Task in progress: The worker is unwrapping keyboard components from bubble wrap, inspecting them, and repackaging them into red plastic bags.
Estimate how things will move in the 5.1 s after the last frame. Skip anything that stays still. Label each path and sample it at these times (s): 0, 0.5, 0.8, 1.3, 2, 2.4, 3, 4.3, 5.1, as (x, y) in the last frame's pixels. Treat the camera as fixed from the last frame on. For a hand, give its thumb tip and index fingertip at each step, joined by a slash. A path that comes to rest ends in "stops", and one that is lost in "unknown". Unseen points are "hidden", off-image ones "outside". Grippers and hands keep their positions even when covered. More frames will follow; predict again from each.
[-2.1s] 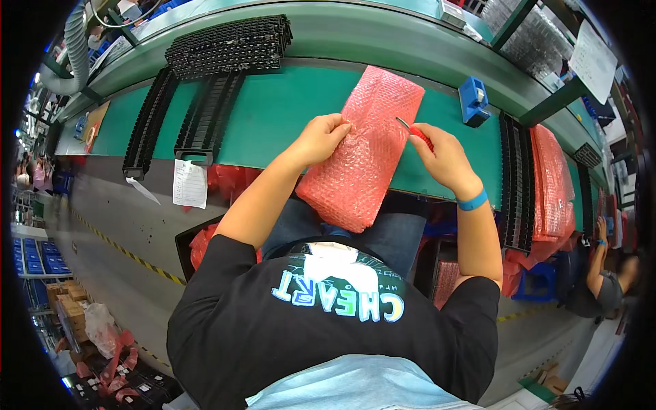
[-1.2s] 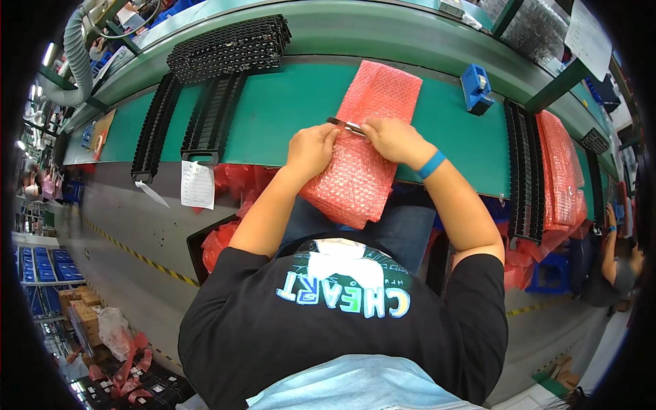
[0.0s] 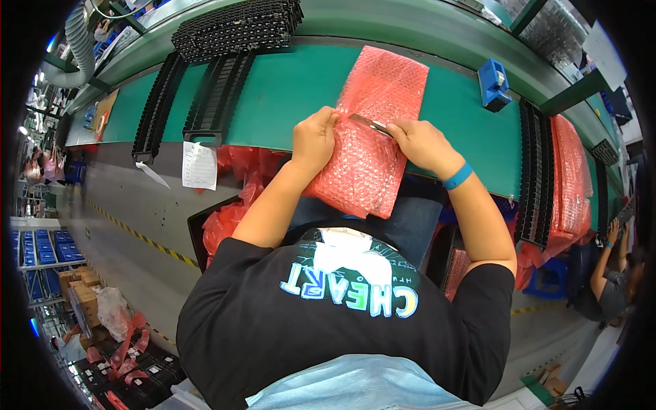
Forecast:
red-handled knife: (392, 133) (427, 138) (428, 168) (417, 145) (402, 114) (466, 121) (482, 136) stops
left hand: (339, 118)/(334, 121) (346, 115)/(348, 115) (347, 89)/(353, 89) (355, 116)/(355, 115) (373, 103)/(365, 104) (369, 101)/(362, 104) (346, 123)/(353, 125) (365, 161)/(367, 132) (363, 160)/(364, 133)
right hand: (391, 126)/(396, 135) (428, 149)/(436, 141) (431, 181)/(439, 171) (396, 136)/(395, 127) (404, 125)/(405, 114) (463, 135)/(476, 121) (420, 122)/(416, 80) (391, 162)/(386, 148) (511, 92)/(506, 94)

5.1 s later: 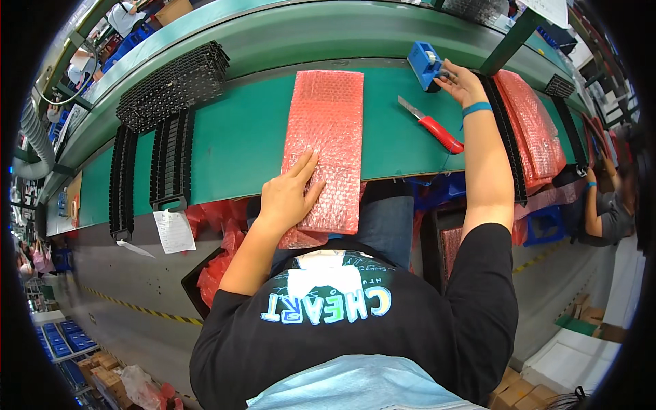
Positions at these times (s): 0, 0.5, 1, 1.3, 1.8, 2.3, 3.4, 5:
red bubble-wrapped package: (325, 150) (325, 150) (325, 150) (325, 150) (325, 150) (327, 149) (531, 120) (525, 122)
long red bubble wrap strip: (302, 239) (302, 239) (302, 239) (302, 239) (302, 239) (302, 239) (302, 239) (316, 115)
left hand: (319, 183)/(312, 157) (319, 179)/(313, 154) (322, 184)/(313, 152) (329, 192)/(302, 139) (330, 194)/(307, 146) (327, 199)/(325, 177) (282, 151)/(284, 144) (314, 189)/(321, 186)
right hand: (445, 66)/(441, 69) (444, 85)/(441, 88) (360, 162)/(363, 159) (331, 170)/(336, 161) (334, 152)/(348, 133) (342, 219)/(340, 209) (565, 162)/(564, 155) (349, 51)/(345, 49)

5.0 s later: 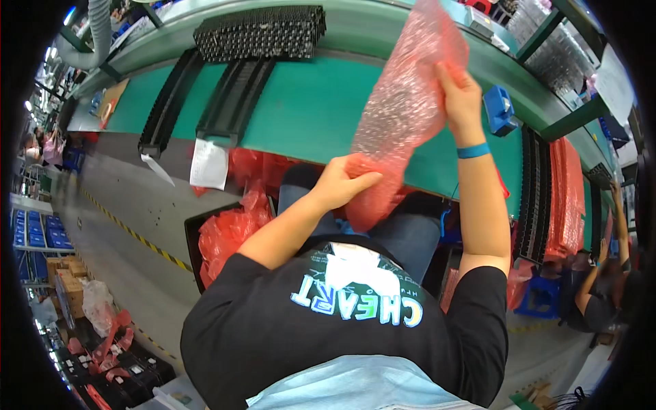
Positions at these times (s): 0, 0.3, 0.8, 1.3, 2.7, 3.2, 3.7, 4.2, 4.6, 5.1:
long red bubble wrap strip: (402, 111) (386, 127) (387, 143) (390, 145) (173, 146) (382, 143) (386, 143) (387, 138) (386, 148) (384, 137)
left hand: (370, 178)/(377, 178) (335, 172)/(334, 169) (346, 209)/(350, 204) (350, 193)/(358, 185) (75, 123)/(96, 60) (380, 97)/(378, 84) (373, 112)/(370, 87) (365, 208)/(359, 191) (337, 194)/(344, 196) (283, 69)/(282, 51)
right hand: (447, 68)/(443, 65) (437, 77)/(427, 76) (424, 89)/(432, 80) (403, 106)/(420, 93) (335, 220)/(333, 218) (394, 239)/(396, 234) (386, 153)/(396, 132) (374, 119)/(392, 94) (388, 110)/(400, 88) (383, 119)/(393, 93)

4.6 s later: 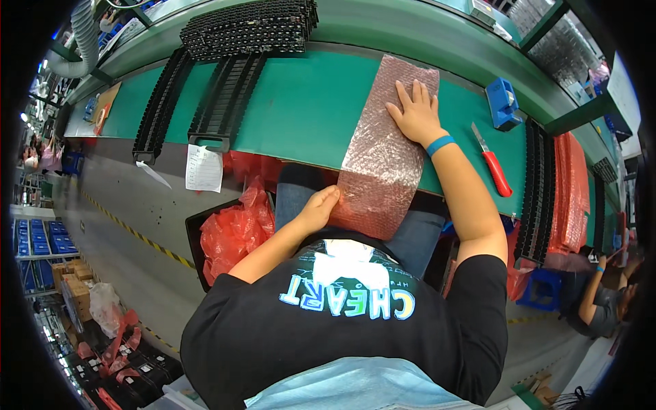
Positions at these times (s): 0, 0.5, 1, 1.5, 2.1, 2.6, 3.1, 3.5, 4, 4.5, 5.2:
long red bubble wrap strip: (387, 146) (391, 131) stops
left hand: (337, 195)/(345, 196) (279, 68)/(276, 50) (260, 37)/(259, 17) (254, 22)/(252, 20) (264, 13)/(267, 4) (258, 15)/(261, 8) (262, 13)/(264, 9) (266, 7)/(267, 8) (264, 12)/(261, 13) (266, 8)/(264, 9) outside

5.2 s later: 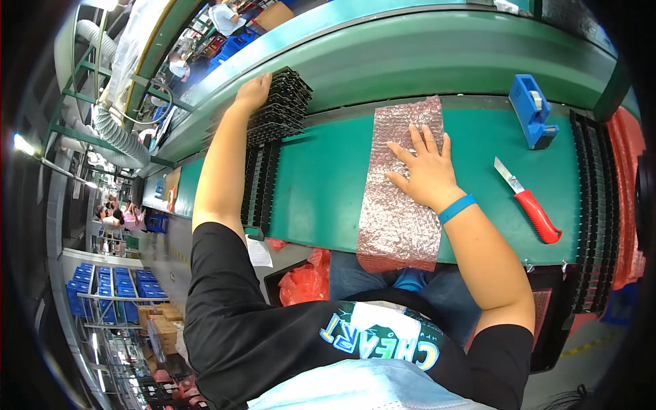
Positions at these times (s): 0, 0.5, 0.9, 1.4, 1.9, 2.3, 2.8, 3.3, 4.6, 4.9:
black keyboard circuit board: hidden hidden hidden hidden (247, 102) (245, 107) (237, 109) (255, 102) (405, 216) (403, 223)
black keyboard circuit board: hidden hidden hidden hidden (246, 96) (247, 99) (243, 98) (289, 60) (337, 168) (337, 168)
left hand: (269, 75)/(265, 80) (263, 72)/(261, 78) (246, 101)/(244, 101) (404, 195)/(407, 190) (410, 194)/(411, 191) (412, 191)/(413, 188) (418, 186)/(419, 184) (420, 188)/(426, 180) (394, 187)/(394, 165) (389, 182)/(385, 161)

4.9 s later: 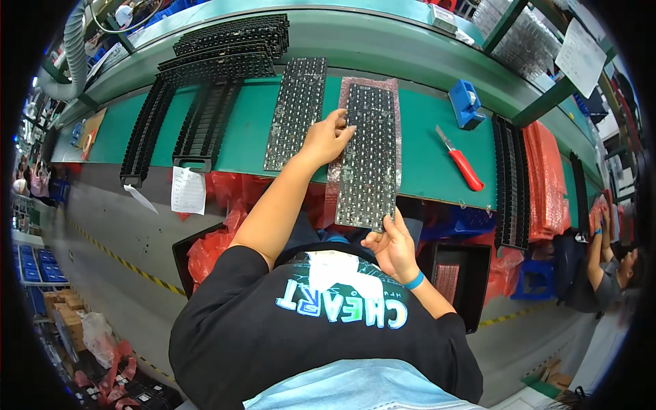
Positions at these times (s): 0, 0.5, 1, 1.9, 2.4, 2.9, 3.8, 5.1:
long red bubble wrap strip: (361, 154) (361, 154) (361, 154) (360, 145) (372, 127) (377, 144) (364, 141) (363, 141)
black keyboard circuit board: (368, 156) (366, 156) (364, 156) (365, 154) (424, 93) (437, 34) hidden hidden
left hand: (348, 130)/(344, 114) (364, 156)/(365, 139) (363, 161)/(364, 147) (367, 163)/(366, 149) (360, 194)/(368, 166) (351, 217)/(356, 214) (340, 210)/(342, 203) (300, 160)/(289, 140)
right hand: (391, 216)/(384, 200) (388, 216)/(377, 216) (377, 85)/(380, 83) (375, 87)/(389, 88) outside (522, 17)/outside (358, 198)/(361, 187) (353, 207)/(361, 191)

